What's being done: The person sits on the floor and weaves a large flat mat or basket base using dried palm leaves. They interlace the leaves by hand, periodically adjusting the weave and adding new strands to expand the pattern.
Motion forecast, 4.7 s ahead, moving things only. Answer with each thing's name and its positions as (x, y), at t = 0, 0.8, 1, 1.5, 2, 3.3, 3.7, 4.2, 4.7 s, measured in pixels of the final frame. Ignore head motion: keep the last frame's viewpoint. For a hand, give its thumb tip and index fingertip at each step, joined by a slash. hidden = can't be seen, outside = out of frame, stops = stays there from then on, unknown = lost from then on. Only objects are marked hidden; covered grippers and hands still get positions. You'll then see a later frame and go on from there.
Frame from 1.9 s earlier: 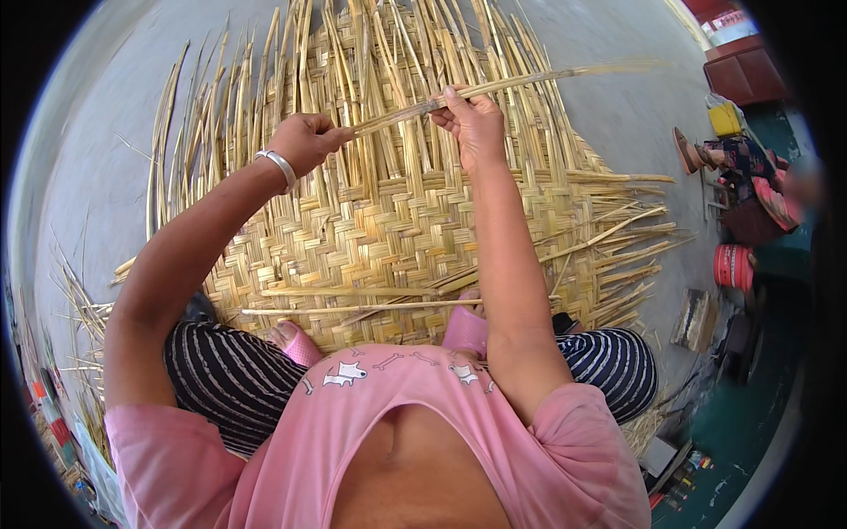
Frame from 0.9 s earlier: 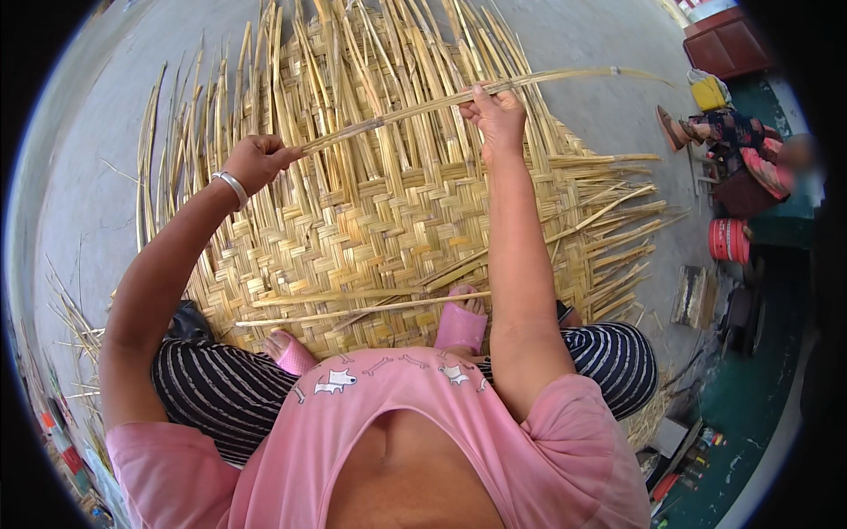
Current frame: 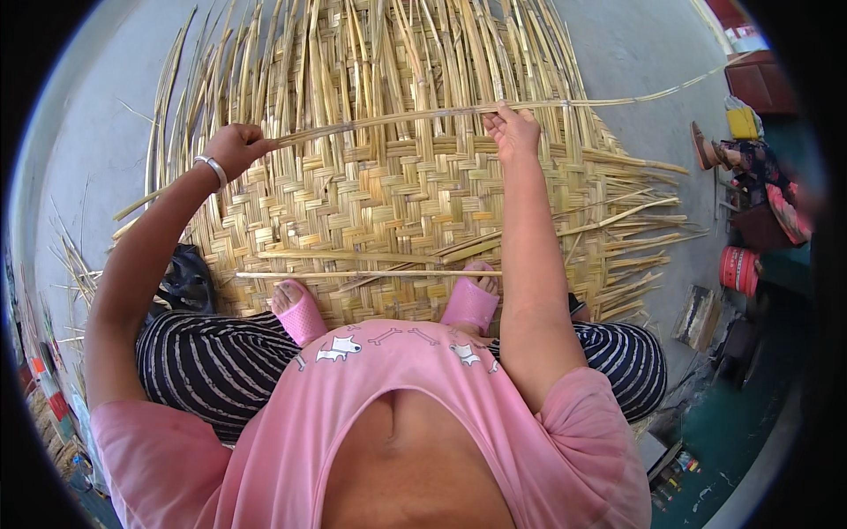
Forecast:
long dried palm leaf strip: (457, 111) (457, 112) (434, 116) (393, 129) (340, 130) (362, 140) (357, 138) stops
left hand: (273, 144)/(254, 156) (246, 154)/(232, 165) (231, 163)/(218, 174) (234, 172)/(233, 170) (204, 145)/(206, 132) (289, 127)/(284, 130) (259, 114)/(271, 126) (298, 91)/(306, 95) (309, 105)/(306, 112)
right hand: (499, 102)/(501, 103) (517, 107)/(517, 109) (529, 108)/(529, 110) (506, 117)/(502, 131) (384, 138)/(385, 131) (345, 103)/(346, 106) (342, 103)/(337, 110) stops

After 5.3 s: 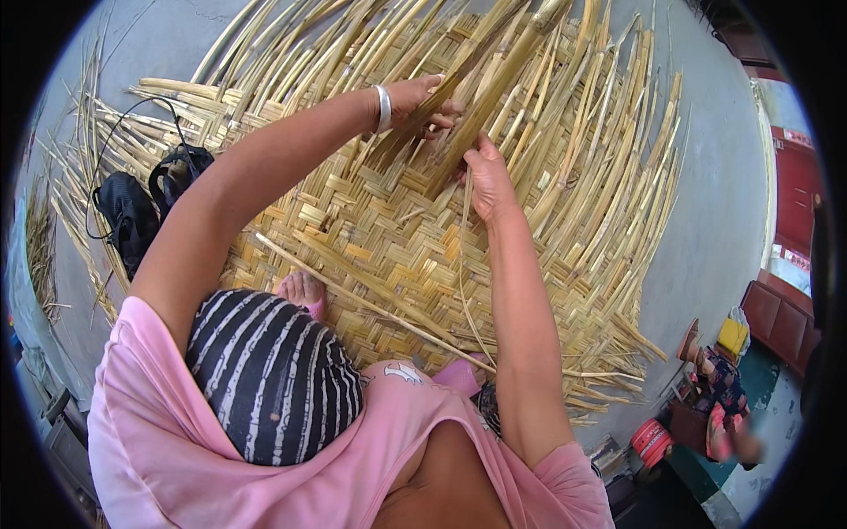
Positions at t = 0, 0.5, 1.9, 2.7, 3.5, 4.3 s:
long dried palm leaf strip: (468, 185) (447, 123) (375, 121) (350, 117) (377, 117) (377, 128)
left hand: (455, 98)/(451, 94) (406, 49)/(409, 52) (306, 40)/(321, 47) outside (304, 71)/(300, 75) (272, 75)/(272, 86)
right hand: (460, 147)/(456, 122) (464, 151)/(462, 148) (458, 180)/(465, 186) (461, 183)/(469, 189) (465, 178)/(472, 187) (458, 171)/(468, 176)

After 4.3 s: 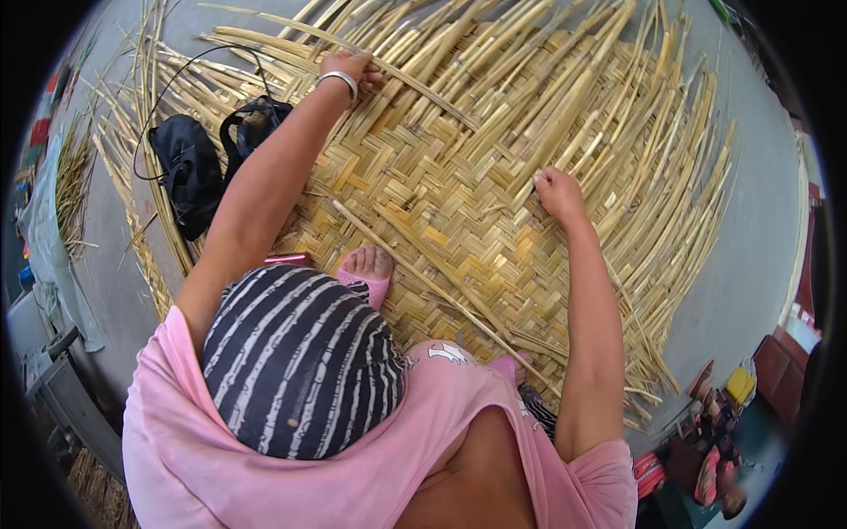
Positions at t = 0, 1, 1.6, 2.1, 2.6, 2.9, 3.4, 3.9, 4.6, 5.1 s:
long dried palm leaf strip: (466, 122) (487, 154) (464, 133) (447, 117) (470, 109) (474, 110) (487, 122) (492, 128) (479, 123) (465, 118)
left hand: (369, 49)/(367, 59) (464, 129)/(447, 117) (436, 102)/(418, 91) (415, 44)/(403, 44) (416, 71)/(407, 63) (419, 67)/(414, 55) (468, 54)/(463, 68) (485, 89)/(478, 87) (480, 63)/(481, 80) (424, 52)/(427, 51)
right hand: (535, 178)/(541, 185) (529, 188)/(530, 188) (530, 172)/(526, 175) (453, 126)/(462, 125) (467, 122)/(472, 126) (471, 124)/(475, 126) (478, 125)/(486, 133) (477, 126)/(484, 135) (467, 126)/(474, 124) (460, 121)/(463, 109)

